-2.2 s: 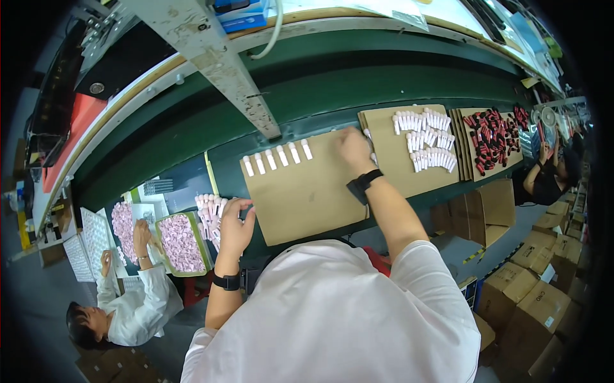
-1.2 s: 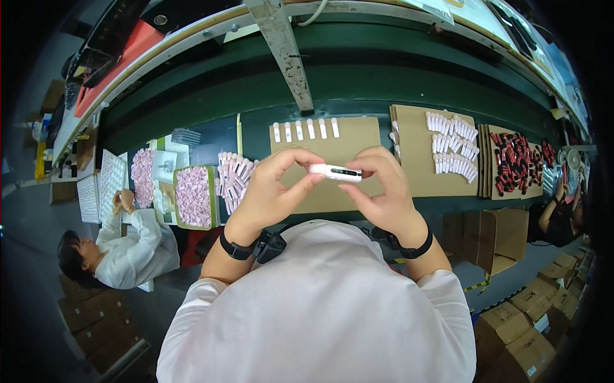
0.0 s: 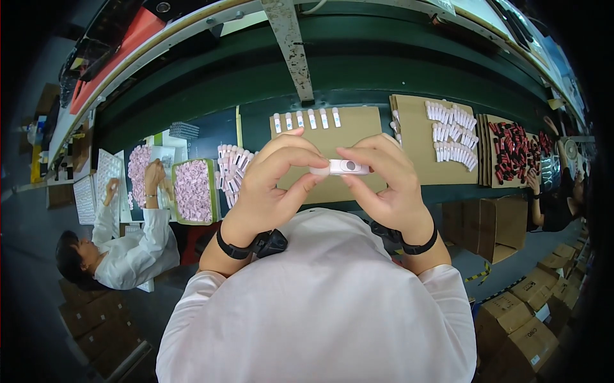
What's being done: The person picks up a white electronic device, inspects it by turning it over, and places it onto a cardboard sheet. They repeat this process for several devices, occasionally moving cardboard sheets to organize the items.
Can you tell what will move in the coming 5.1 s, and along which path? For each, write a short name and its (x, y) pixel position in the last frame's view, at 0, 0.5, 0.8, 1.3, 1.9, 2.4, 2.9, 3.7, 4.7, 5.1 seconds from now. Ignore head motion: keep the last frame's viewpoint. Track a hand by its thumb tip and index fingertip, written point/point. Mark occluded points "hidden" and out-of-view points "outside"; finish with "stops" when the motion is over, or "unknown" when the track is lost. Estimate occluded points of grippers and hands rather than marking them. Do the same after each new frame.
white electronic device: (340, 168) (351, 120) (351, 114) stops
white electronic device: (429, 110) (429, 110) (429, 110) (427, 107) (382, 111) (351, 147) (349, 171) (342, 148) (356, 113) (356, 113)
left hand: (320, 179)/(324, 161) (288, 159)/(286, 149) (286, 166)/(284, 159) (281, 163)/(279, 157) (300, 148)/(299, 138) (326, 167)/(327, 146) (322, 180)/(325, 166) (318, 158)/(322, 142) (277, 151)/(276, 142) (275, 154)/(274, 145)
right hand: (346, 177)/(344, 157) (351, 131)/(355, 129) (348, 123)/(353, 126) (422, 115)/(428, 116) (383, 126)/(387, 120) (346, 166)/(350, 147) (341, 183)/(344, 163) (349, 157)/(344, 144) (398, 115)/(403, 115) (425, 122)/(430, 121)

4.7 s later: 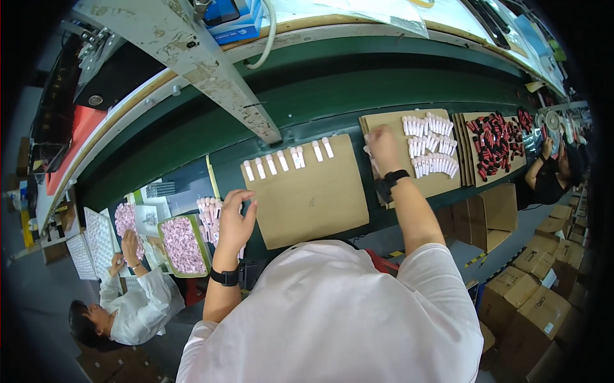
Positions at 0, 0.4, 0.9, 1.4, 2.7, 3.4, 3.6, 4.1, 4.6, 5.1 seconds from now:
white electronic device: (406, 125) (406, 127) (309, 223) (305, 297) (334, 163) (342, 144) stops
white electronic device: hidden hidden (414, 126) (414, 126) (414, 126) (414, 126) (414, 126) (362, 129) (318, 241) (319, 292)
left hand: (255, 203)/(252, 194) (253, 207)/(251, 199) (292, 210)/(291, 194) (296, 247)/(292, 233) (271, 203)/(267, 188) (260, 201)/(258, 192) (260, 201)/(258, 193) (260, 202)/(259, 192) (298, 225)/(295, 209) (300, 253)/(298, 242)
right hand: (374, 134)/(379, 132) (404, 135)/(408, 132) (330, 200)/(331, 188) (310, 245)/(310, 231) (334, 169)/(338, 164) (366, 137)/(370, 135) (402, 131)/(407, 130) (374, 142)/(376, 138) (326, 225)/(327, 212) (319, 252)/(319, 239)

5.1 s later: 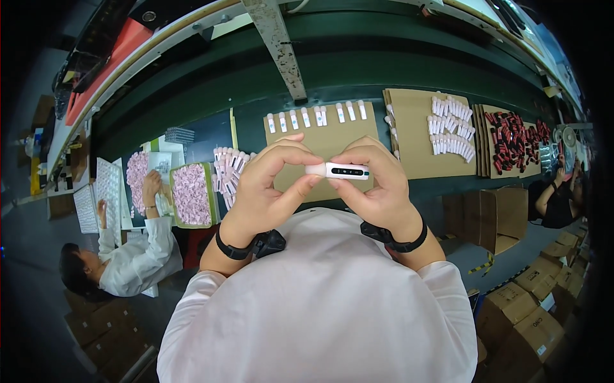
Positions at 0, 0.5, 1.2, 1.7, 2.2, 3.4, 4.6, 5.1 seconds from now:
white electronic device: (338, 170) (334, 149) (273, 151) (275, 146) stops
white electronic device: (435, 105) (435, 105) (435, 105) (435, 105) (433, 105) (350, 163) (295, 149) (293, 143)
left hand: (314, 177)/(314, 161) (316, 168)/(314, 149) (272, 147)/(270, 141) (270, 144)/(266, 141) (261, 159)/(255, 155) (322, 173)/(321, 156) (266, 159)/(264, 150) (268, 170)/(267, 166)
right hand: (334, 180)/(336, 160) (336, 170)/(336, 146) (376, 160)/(379, 144) (411, 142)/(413, 135) (431, 114)/(436, 114) (341, 174)/(342, 153) (299, 157)/(304, 153) (294, 151)/(302, 152)

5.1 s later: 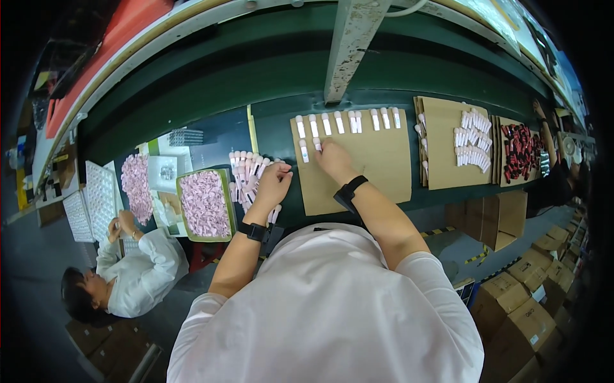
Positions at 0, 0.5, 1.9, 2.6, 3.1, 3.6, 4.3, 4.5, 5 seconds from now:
white electronic device: (464, 120) (464, 120) (446, 193) (428, 204) (366, 168) (328, 146) stops
white electronic device: hidden hidden (466, 120) (466, 120) (466, 120) (466, 120) (466, 120) (463, 120) (438, 143)
left hand: (290, 174)/(288, 169) (291, 169)/(290, 165) (412, 194)/(412, 179) (391, 202)/(394, 188) (338, 167)/(337, 154) (289, 172)/(285, 166) (289, 166)/(286, 159) (291, 168)/(288, 161) (369, 155)/(366, 141)
right hand: (317, 152)/(323, 153) (410, 121)/(410, 123) (421, 194)/(431, 178) (404, 201)/(412, 184) (363, 174)/(362, 163) (326, 151)/(333, 151) (443, 123)/(445, 125) (456, 123)/(460, 125) (423, 147)/(425, 139)

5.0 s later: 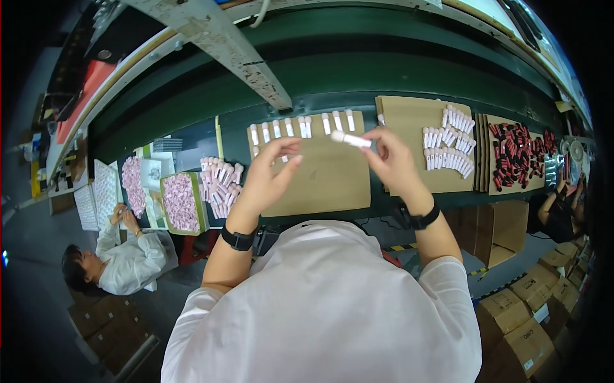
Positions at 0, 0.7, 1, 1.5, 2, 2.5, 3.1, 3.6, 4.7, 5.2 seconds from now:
white electronic device: (351, 140) (277, 202) (271, 212) (270, 206) (296, 162) (301, 146) (300, 150) hidden hidden hidden
white electronic device: (426, 137) (426, 137) (426, 137) (426, 137) (426, 137) (426, 137) (425, 133) (318, 156) (300, 203) (300, 170)
left hand: (294, 158)/(293, 145) (285, 197)/(282, 183) (279, 203)/(277, 190) (274, 199)/(272, 186) (262, 159)/(259, 146) (258, 169)/(253, 161) (255, 165)/(253, 156) (307, 166)/(309, 147) (298, 209)/(296, 183) (297, 166)/(299, 153)
right hand: (365, 148)/(366, 139) (299, 195)/(299, 177) (294, 202)/(293, 186) (297, 200)/(294, 182) (304, 169)/(306, 161) (304, 152)/(310, 153) (427, 140)/(433, 140) (339, 162)/(342, 151) (322, 206)/(327, 188) (325, 185)/(326, 167)

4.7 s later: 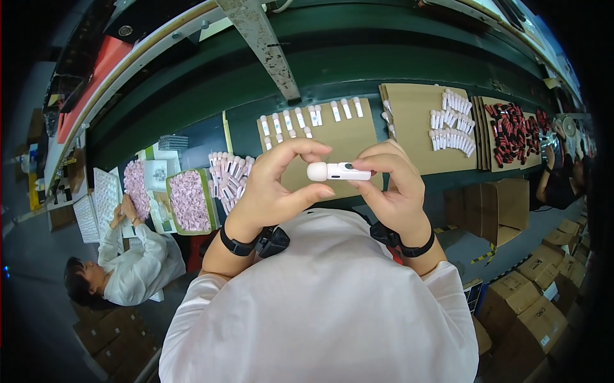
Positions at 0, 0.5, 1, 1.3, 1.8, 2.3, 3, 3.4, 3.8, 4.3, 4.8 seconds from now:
white electronic device: (339, 171) (321, 151) (318, 140) (315, 142) (318, 144) (319, 140) (320, 128) (320, 128) hidden hidden hidden
white electronic device: (434, 120) (434, 120) (434, 120) (434, 120) (434, 118) (374, 121) (353, 140) (347, 138) (371, 134) (336, 132) (334, 134)
left hand: (327, 187)/(324, 159) (315, 150)/(316, 138) (313, 137)/(314, 133) (311, 136)/(310, 134) (313, 136)/(312, 134) (340, 146)/(340, 133) (334, 175)/(336, 154) (331, 175)/(330, 150) (343, 155)/(340, 136) (326, 135)/(324, 130) (322, 131)/(321, 129)
right hand: (349, 183)/(355, 162) (345, 167)/(345, 149) (402, 158)/(402, 156) (420, 150)/(421, 150) (431, 125)/(437, 127) (370, 143)/(374, 134) (357, 175)/(362, 158) (352, 175)/(357, 155) (361, 169)/(368, 148) (410, 152)/(414, 146) (427, 143)/(431, 143)

